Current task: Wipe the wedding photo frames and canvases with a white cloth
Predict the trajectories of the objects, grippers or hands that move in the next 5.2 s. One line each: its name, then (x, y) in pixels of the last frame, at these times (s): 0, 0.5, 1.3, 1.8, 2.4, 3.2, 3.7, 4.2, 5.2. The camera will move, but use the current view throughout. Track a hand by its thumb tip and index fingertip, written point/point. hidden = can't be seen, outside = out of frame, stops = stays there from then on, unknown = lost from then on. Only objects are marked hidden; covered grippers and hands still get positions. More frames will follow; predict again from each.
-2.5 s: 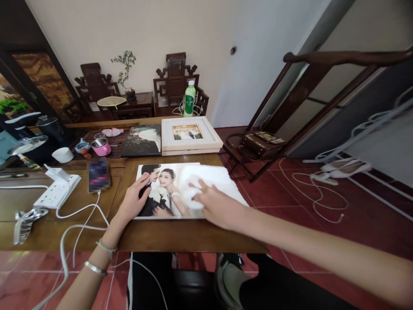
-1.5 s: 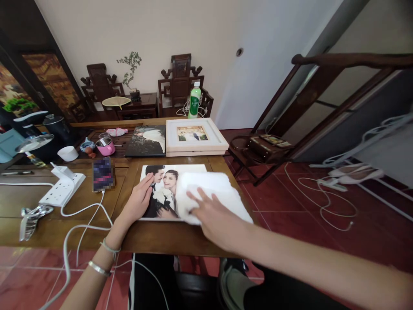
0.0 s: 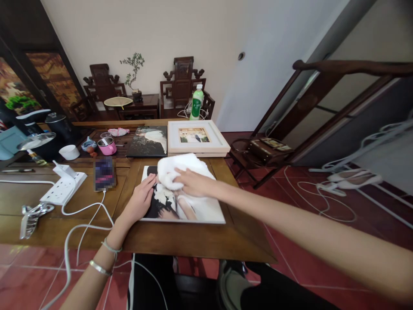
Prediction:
fluffy white cloth: (183, 172) (191, 213) (181, 171) (188, 216) (174, 183) (171, 165) (187, 168) (211, 182) (211, 187)
right hand: (186, 187)/(174, 190) (190, 255)/(172, 242) (174, 188)/(165, 183) (196, 247)/(186, 253) (174, 205)/(162, 202) (166, 176)/(164, 180) (187, 175)/(183, 181) (220, 199)/(203, 201) (217, 210)/(199, 209)

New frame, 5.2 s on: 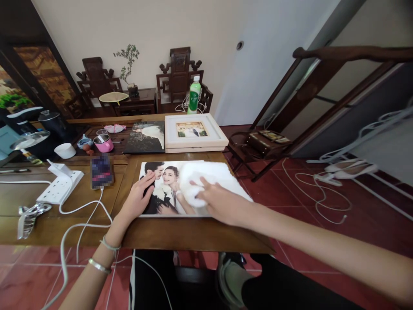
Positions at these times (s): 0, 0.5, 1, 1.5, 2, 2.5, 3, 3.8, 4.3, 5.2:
fluffy white cloth: (209, 182) (200, 179) (199, 170) (208, 205) (206, 173) (205, 192) (201, 164) (200, 168) (213, 188) (199, 181)
right hand: (215, 204)/(197, 204) (211, 198)/(195, 202) (206, 188)/(190, 187) (233, 226)/(217, 239) (217, 190)/(199, 191) (221, 214)/(207, 221) (208, 179)/(191, 179) (202, 173)/(189, 174) (218, 209)/(200, 207) (195, 205)/(183, 201)

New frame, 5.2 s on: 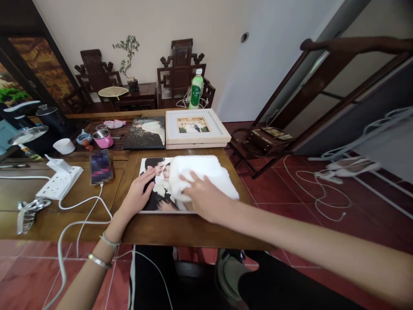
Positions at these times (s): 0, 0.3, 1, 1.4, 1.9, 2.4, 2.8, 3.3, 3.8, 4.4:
fluffy white cloth: (200, 177) (196, 202) (187, 175) (186, 203) (180, 157) (189, 213) (193, 161) (177, 201) (170, 159) (198, 159)
left hand: (154, 182)/(159, 172) (155, 182)/(159, 172) (155, 182)/(159, 171) (154, 182)/(157, 171) (152, 181)/(158, 171) (152, 182)/(157, 171) (152, 182)/(157, 171) (146, 177)/(152, 166) (152, 183)/(159, 172) (153, 183)/(158, 172)
right hand: (196, 201)/(183, 197) (197, 233)/(177, 229) (184, 202)/(171, 192) (186, 230)/(176, 235) (172, 178)/(166, 174) (185, 248)/(173, 245) (185, 177)/(178, 172) (186, 231)/(176, 235) (166, 170)/(163, 175) (202, 164)/(190, 165)

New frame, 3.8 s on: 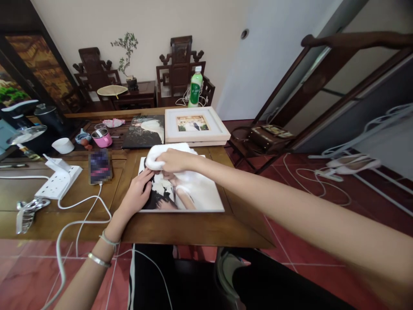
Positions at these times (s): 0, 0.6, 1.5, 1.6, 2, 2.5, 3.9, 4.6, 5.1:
fluffy white cloth: (169, 158) (198, 157) (212, 188) (210, 174) (199, 154) (211, 211) (208, 184) (196, 154) (213, 215)
right hand: (166, 168)/(162, 173) (201, 162)/(189, 164) (225, 202)/(209, 206) (219, 187)/(205, 192) (205, 162)/(191, 164) (213, 247)/(192, 243) (212, 214)/(197, 208) (204, 166)/(189, 166) (217, 254)/(198, 248)

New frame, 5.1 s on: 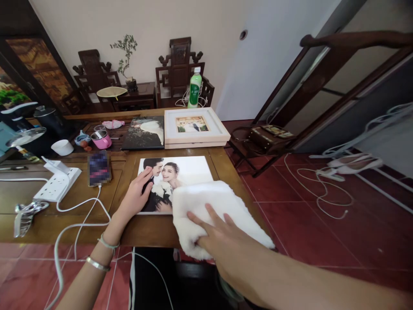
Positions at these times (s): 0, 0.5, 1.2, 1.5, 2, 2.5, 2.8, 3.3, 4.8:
fluffy white cloth: (214, 217) (194, 158) (206, 218) (189, 173) (191, 189) (178, 170) (176, 160) (188, 201) (162, 158)
right hand: (217, 258)/(198, 251) (200, 169)/(184, 169) (206, 260)/(186, 247) (185, 191)/(173, 187) (183, 220)/(171, 209) (175, 186)/(162, 184) (170, 178)/(162, 172) (186, 231)/(167, 221) (158, 170)/(153, 175)

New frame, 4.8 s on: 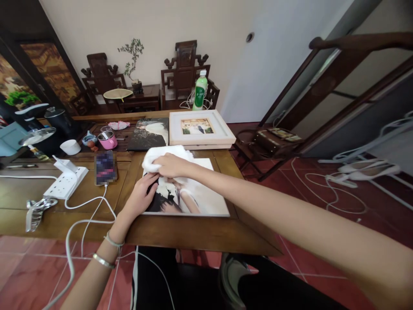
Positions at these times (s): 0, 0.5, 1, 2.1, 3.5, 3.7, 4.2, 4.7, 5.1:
fluffy white cloth: (167, 159) (200, 164) (212, 189) (214, 196) (207, 190) (203, 163) (213, 199) (199, 165) (209, 177)
right hand: (163, 170)/(157, 175) (206, 171)/(192, 172) (212, 220)/(195, 211) (214, 226)/(194, 218) (210, 220)/(189, 213) (211, 179)/(194, 178) (218, 235)/(198, 229) (201, 180)/(187, 177) (203, 201)/(191, 192)

